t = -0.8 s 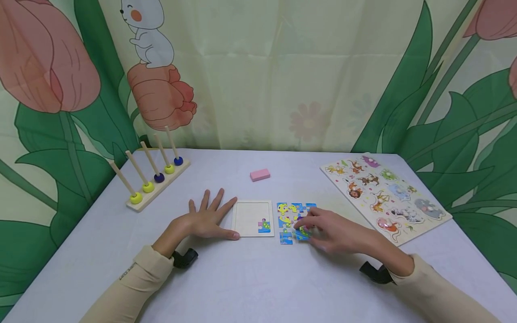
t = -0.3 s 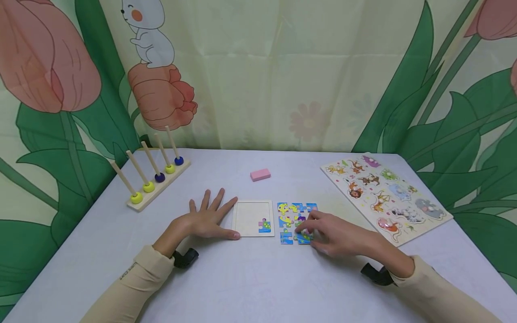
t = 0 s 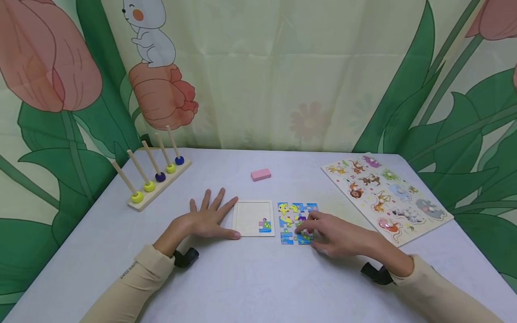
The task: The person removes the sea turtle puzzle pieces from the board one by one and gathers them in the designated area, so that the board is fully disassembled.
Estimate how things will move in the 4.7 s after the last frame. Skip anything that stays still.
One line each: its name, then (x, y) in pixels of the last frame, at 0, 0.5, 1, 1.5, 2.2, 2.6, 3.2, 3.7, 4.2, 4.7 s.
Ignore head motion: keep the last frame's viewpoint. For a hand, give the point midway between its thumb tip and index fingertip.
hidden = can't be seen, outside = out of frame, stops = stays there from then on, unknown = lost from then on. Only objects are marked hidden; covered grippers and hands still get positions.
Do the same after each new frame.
blue, green and pink corner puzzle piece: (265, 226) (265, 226) (265, 226) (265, 226) (265, 226) (264, 226) (264, 227) (270, 227) (291, 226) (311, 230)
right hand: (308, 241) (307, 241) (306, 239) (279, 228) (269, 230) (268, 229) (268, 230) (275, 227) (294, 229) (317, 232)

